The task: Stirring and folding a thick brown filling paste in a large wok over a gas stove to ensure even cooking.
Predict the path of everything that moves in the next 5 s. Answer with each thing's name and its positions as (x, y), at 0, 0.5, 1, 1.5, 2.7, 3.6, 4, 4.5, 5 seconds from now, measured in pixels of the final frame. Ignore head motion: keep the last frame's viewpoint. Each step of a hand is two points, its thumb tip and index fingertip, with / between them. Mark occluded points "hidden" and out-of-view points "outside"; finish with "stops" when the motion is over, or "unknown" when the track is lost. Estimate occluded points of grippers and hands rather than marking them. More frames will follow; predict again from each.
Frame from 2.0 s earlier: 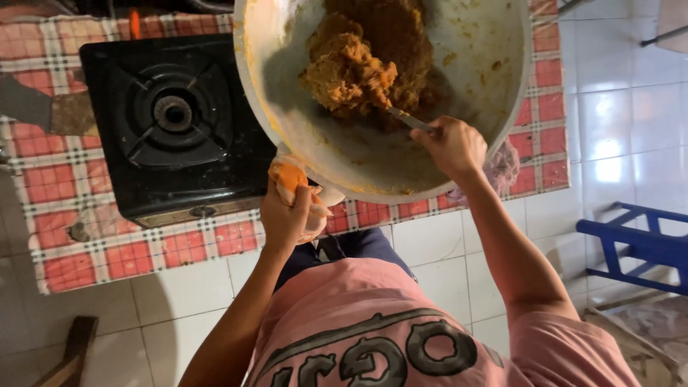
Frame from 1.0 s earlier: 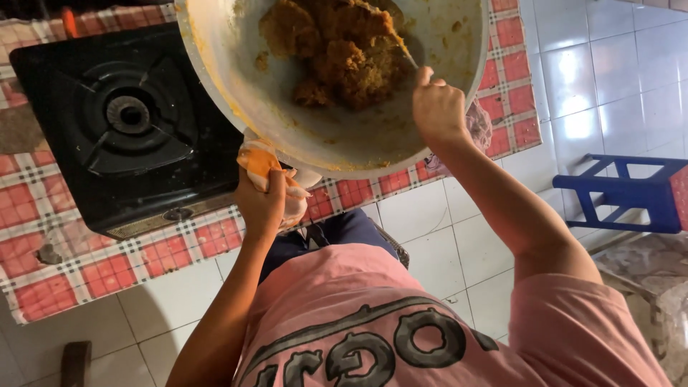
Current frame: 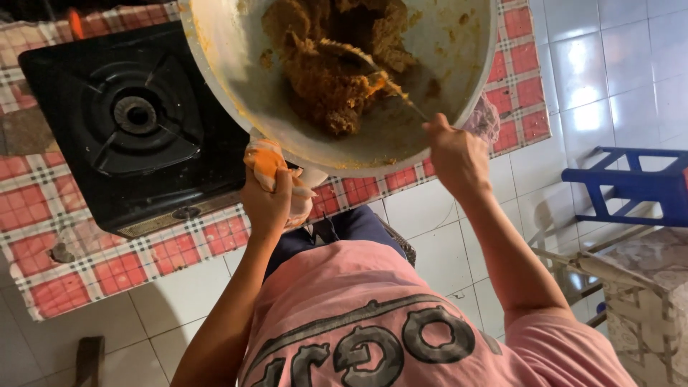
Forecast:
metal spatula: (396, 89) (405, 100) (389, 45) (432, 22) (413, 79) (393, 52) (405, 87) (449, 50) (444, 98)
thick brown filling paste: (335, 62) (332, 62) (336, 57) (332, 47) (331, 52) (338, 52) (337, 53) (331, 55) (337, 49)
right hand: (424, 129)/(434, 137) (441, 137)/(451, 143) (418, 61)/(428, 78) (456, 57)/(468, 72) (446, 113)/(458, 127) (421, 93)/(422, 81) (434, 125)/(445, 131) (493, 72)/(507, 96) (474, 98)/(515, 110)

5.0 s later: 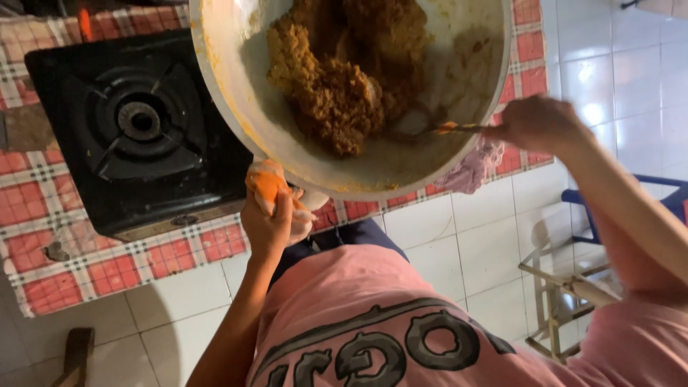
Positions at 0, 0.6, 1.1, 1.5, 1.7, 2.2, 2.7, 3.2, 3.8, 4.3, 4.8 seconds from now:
metal spatula: (449, 128) (387, 94) (442, 64) (403, 76) (434, 70) (426, 72) (413, 70) (492, 49) (424, 30) (469, 63) (463, 9)
thick brown filling paste: (346, 71) (347, 52) (352, 70) (344, 72) (344, 70) (348, 68) (344, 68) (346, 70) (349, 62) stops
left hand: (282, 192)/(270, 180) (290, 192)/(275, 185) (285, 191)/(269, 179) (282, 194)/(277, 183) (283, 194)/(275, 180) (285, 193)/(267, 175) (284, 194)/(278, 183) (280, 193)/(269, 179) (282, 197)/(276, 192) (283, 195)/(279, 191) (286, 197)/(282, 195)
right hand: (480, 131)/(520, 147) (392, 111)/(400, 118) (465, 123)/(474, 137) (443, 131)/(435, 109) (463, 137)/(456, 117) (439, 123)/(451, 117) (441, 123)/(443, 118) (536, 77)/(533, 91) (444, 47)/(459, 54) (509, 93)/(510, 96) (504, 14)/(506, 31)

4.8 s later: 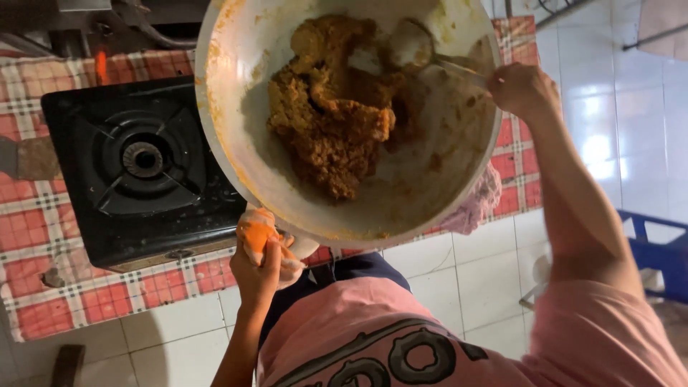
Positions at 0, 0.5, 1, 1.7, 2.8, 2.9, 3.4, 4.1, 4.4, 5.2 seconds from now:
metal spatula: (451, 66) (369, 42) (452, 119) (429, 106) (369, 152) (359, 144) (428, 134) (409, 177) (364, 150) (417, 148)
thick brown filling paste: (339, 105) (334, 116) (334, 124) (337, 118) (321, 141) (325, 140) (325, 150) (331, 127) (328, 118) (335, 115)
left hand: (270, 241)/(267, 237) (269, 241)/(265, 237) (268, 236)/(261, 228) (271, 237)/(265, 234) (265, 237)/(257, 222) (265, 238)/(256, 222) (266, 240)/(258, 225) (271, 237)/(257, 225) (276, 234)/(265, 224) (274, 239)/(261, 231)
right hand: (490, 74)/(493, 88) (406, 34)/(433, 41) (508, 151)/(504, 158) (452, 110)/(460, 119) (428, 201)/(416, 178) (407, 179)/(400, 169) (497, 145)/(514, 160) (446, 174)/(454, 164) (385, 154)/(407, 150) (439, 175)/(429, 202)

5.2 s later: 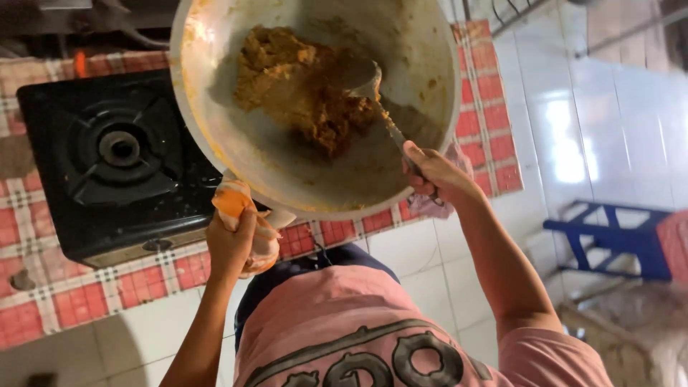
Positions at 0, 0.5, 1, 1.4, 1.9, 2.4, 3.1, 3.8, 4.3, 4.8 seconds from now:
metal spatula: (386, 116) (373, 145) (372, 190) (396, 156) (344, 135) (351, 155) (368, 96) (392, 112) (354, 141) (396, 145)
thick brown filling paste: (307, 88) (311, 95) (307, 92) (306, 87) (303, 87) (295, 99) (296, 91) (295, 94) (298, 100) (293, 104)
right hand: (407, 140)/(402, 169) (392, 172)/(388, 197) (421, 201)/(431, 203) (409, 172)/(435, 176) (351, 149)/(366, 152) (363, 175)/(383, 180) (391, 136)/(395, 129) (408, 157)/(416, 157) (367, 175)/(379, 169) (424, 199)/(430, 199)

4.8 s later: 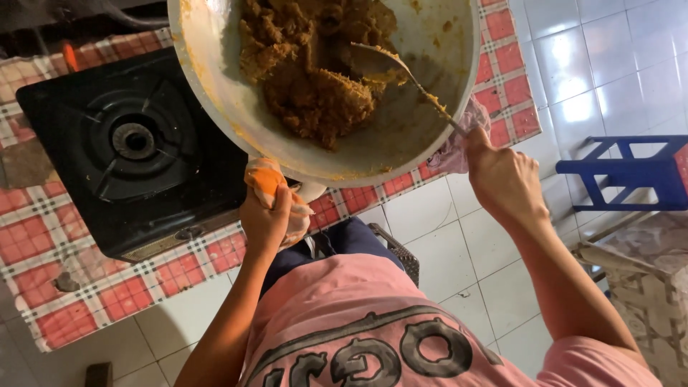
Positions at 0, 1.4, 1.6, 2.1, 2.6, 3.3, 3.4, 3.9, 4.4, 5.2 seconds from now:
metal spatula: (430, 99) (376, 18) (407, 39) (466, 17) outside (396, 60) (416, 63) (415, 110) (375, 44) (429, 53)
thick brown filling paste: (316, 69) (316, 63) (308, 71) (318, 65) (323, 69) (324, 74) (321, 73) (316, 76) (318, 66) (318, 53)
right hand: (465, 152)/(471, 152) (427, 37)/(420, 32) (470, 62)/(477, 62) (508, 11)/(529, 40) outside (443, 85)/(451, 85) (460, 92)/(472, 98) (464, 145)/(464, 145) (417, 58)/(416, 63) (464, 61)/(468, 64)

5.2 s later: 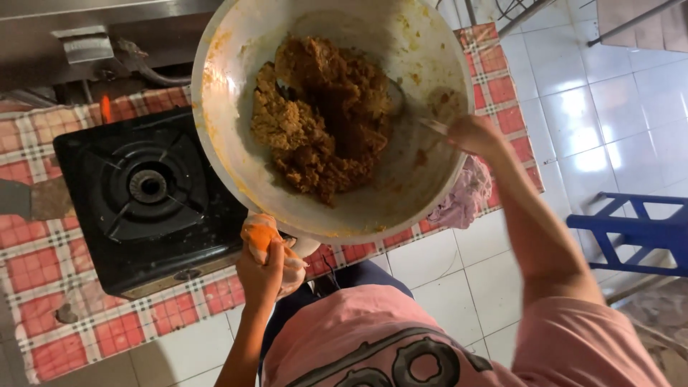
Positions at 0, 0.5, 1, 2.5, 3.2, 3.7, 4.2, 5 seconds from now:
metal spatula: (426, 121) (381, 140) (454, 139) (449, 157) (339, 170) (391, 150) (344, 207) (321, 126)
thick brown filling paste: (323, 116) (313, 138) (313, 132) (316, 132) (317, 117) (323, 121) (315, 123) (333, 122)
right hand: (457, 130)/(462, 133) (436, 171)/(427, 159) (496, 148)/(506, 160) (487, 145)/(509, 160) (363, 184)/(363, 189) (410, 181)/(394, 197) (370, 226)/(386, 226) (327, 136)/(330, 145)

